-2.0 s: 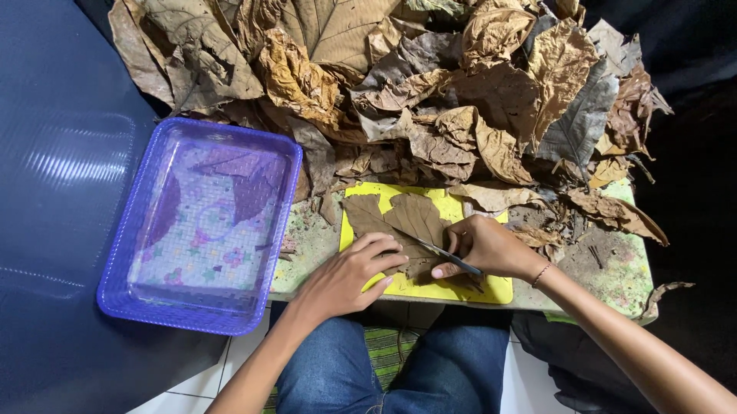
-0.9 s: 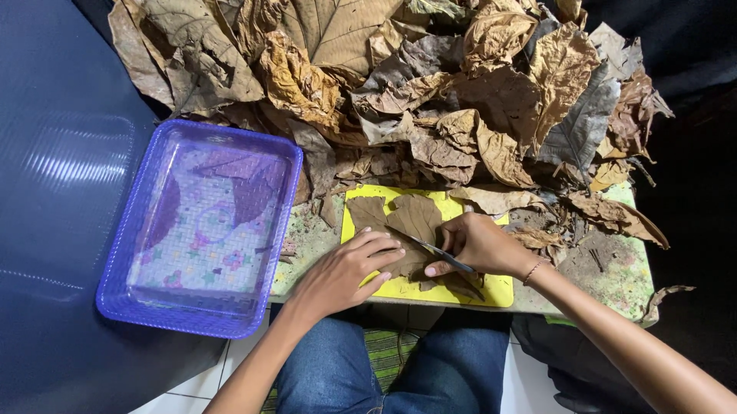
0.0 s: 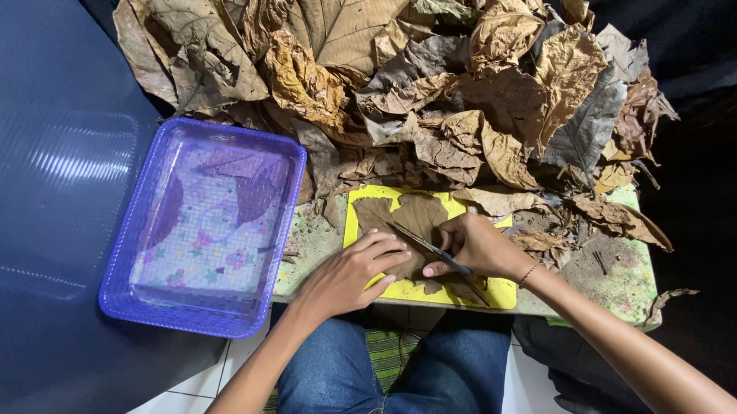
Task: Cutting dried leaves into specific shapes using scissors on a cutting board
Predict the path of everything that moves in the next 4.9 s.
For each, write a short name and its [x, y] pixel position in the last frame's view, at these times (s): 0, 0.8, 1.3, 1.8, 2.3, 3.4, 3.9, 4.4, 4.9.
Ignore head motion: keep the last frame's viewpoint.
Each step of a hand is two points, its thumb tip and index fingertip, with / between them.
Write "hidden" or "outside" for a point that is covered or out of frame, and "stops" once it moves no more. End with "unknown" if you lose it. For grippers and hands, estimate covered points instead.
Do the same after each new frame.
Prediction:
black-handled scissors: [435, 251] [436, 252] [433, 250] [433, 250] [430, 248] [425, 248] [421, 245] stops
left hand: [392, 278]/[406, 261] [380, 266]/[392, 246] [382, 269]/[393, 250] [384, 269]/[395, 250] [386, 271]/[397, 255] [382, 262]/[390, 252] [384, 261]/[393, 252] [387, 261]/[390, 241] [387, 262]/[391, 241]
right hand: [426, 281]/[443, 257] [427, 275]/[445, 255] [421, 274]/[440, 254] [425, 274]/[443, 255] [420, 271]/[438, 252] [414, 265]/[433, 251] [411, 263]/[431, 247] [411, 265]/[430, 248] [407, 261]/[425, 243]

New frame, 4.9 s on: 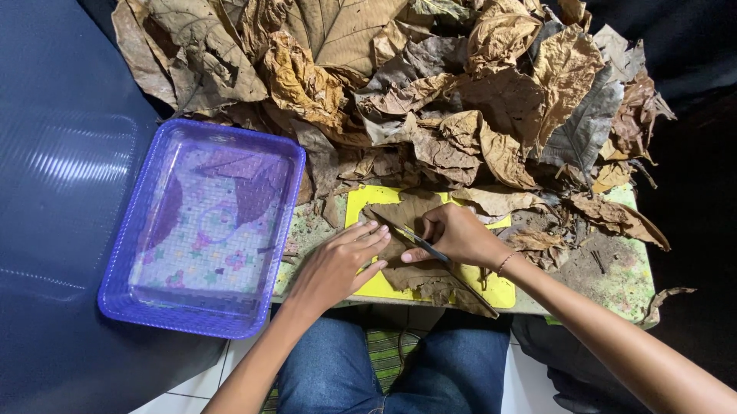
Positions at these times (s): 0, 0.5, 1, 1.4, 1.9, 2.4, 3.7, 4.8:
black-handled scissors: [418, 241] [414, 241] [411, 238] [415, 240] [453, 236] [483, 254] [528, 281] [510, 281]
flat brown dried leaf: [407, 251] [405, 254] [405, 257] [406, 257] [407, 259] [412, 261] [388, 239] [388, 241]
left hand: [386, 262]/[390, 241] [384, 264]/[391, 242] [383, 265]/[388, 243] [383, 266]/[386, 243] [380, 266]/[382, 242] [396, 276]/[397, 251] [395, 281]/[406, 252] [395, 281]/[405, 258]
right hand: [406, 261]/[424, 243] [402, 260]/[418, 243] [395, 258]/[410, 242] [410, 259]/[421, 242] [447, 262]/[461, 242] [481, 277]/[489, 254] [517, 308]/[534, 291] [503, 309]/[516, 288]

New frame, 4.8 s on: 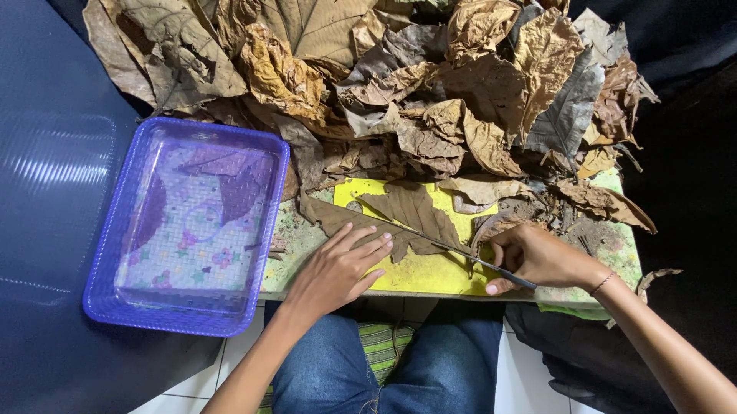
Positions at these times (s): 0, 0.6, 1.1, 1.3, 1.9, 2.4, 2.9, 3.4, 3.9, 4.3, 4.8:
black-handled scissors: [497, 269] [494, 268] [491, 268] [487, 267] [484, 268] [480, 269] [479, 269] stops
left hand: [382, 272]/[392, 249] [383, 275]/[392, 249] [384, 277]/[392, 251] [385, 279]/[393, 252] [385, 279]/[393, 253] [387, 285]/[396, 260] stops
right hand: [491, 297]/[504, 275] [487, 292]/[499, 270] [483, 292]/[495, 270] [479, 297]/[493, 275] [478, 288]/[493, 272] [474, 296]/[488, 277] stops

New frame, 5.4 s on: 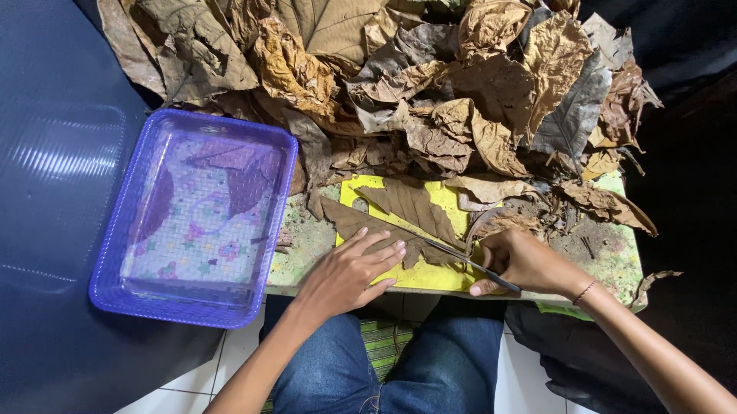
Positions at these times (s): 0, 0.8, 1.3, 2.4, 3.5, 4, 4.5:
black-handled scissors: [479, 268] [471, 266] [464, 268] [465, 267] [459, 264] stops
left hand: [394, 280]/[401, 258] [393, 282]/[402, 258] [394, 286]/[405, 261] [394, 285]/[404, 261] [393, 285]/[405, 261] [394, 286]/[405, 262] [404, 301]/[422, 264]
right hand: [473, 296]/[489, 274] [466, 292]/[479, 270] [459, 295]/[474, 274] [458, 296]/[474, 274] [454, 293]/[480, 271] [457, 292]/[490, 264] [456, 287]/[486, 263]

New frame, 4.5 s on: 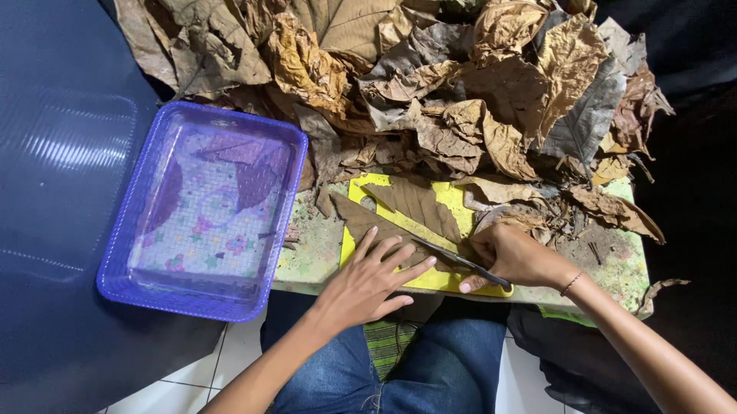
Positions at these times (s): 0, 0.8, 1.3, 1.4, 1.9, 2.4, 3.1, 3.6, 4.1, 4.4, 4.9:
black-handled scissors: [469, 265] [462, 263] [463, 264] [463, 263] [459, 258] [458, 258] [452, 254] [454, 255] [444, 251] [443, 251] [439, 249]
left hand: [411, 302]/[430, 265] [395, 289]/[405, 260] [397, 288]/[406, 260] [396, 288]/[406, 258] [396, 290]/[406, 258] [397, 290]/[408, 258] [398, 283]/[410, 259] [391, 271]/[402, 251] stops
right hand: [463, 289]/[494, 266] [457, 286]/[489, 265] [459, 287]/[490, 266] [459, 287]/[491, 266] [456, 278]/[487, 258] [453, 279]/[485, 260] [449, 274]/[475, 256] [451, 278]/[481, 254] [437, 274]/[471, 256] [437, 277]/[471, 254] [437, 271]/[467, 254]

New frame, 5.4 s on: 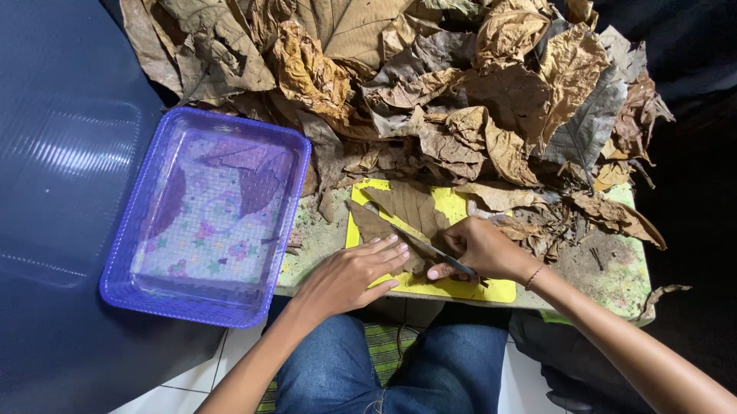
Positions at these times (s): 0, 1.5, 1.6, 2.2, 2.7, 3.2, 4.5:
black-handled scissors: [440, 254] [435, 252] [432, 251] [429, 251] [425, 249] [424, 248] [420, 240]
left hand: [395, 283]/[406, 261] [394, 277]/[405, 256] [395, 280]/[403, 259] [395, 279]/[402, 258] [391, 275]/[396, 253] [384, 266]/[389, 246] [379, 268]/[390, 245]
right hand: [433, 273]/[464, 255] [427, 271]/[460, 252] [428, 273]/[460, 253] [424, 271]/[456, 253] [422, 269]/[452, 252] [418, 268]/[450, 250] [414, 258]/[444, 237]

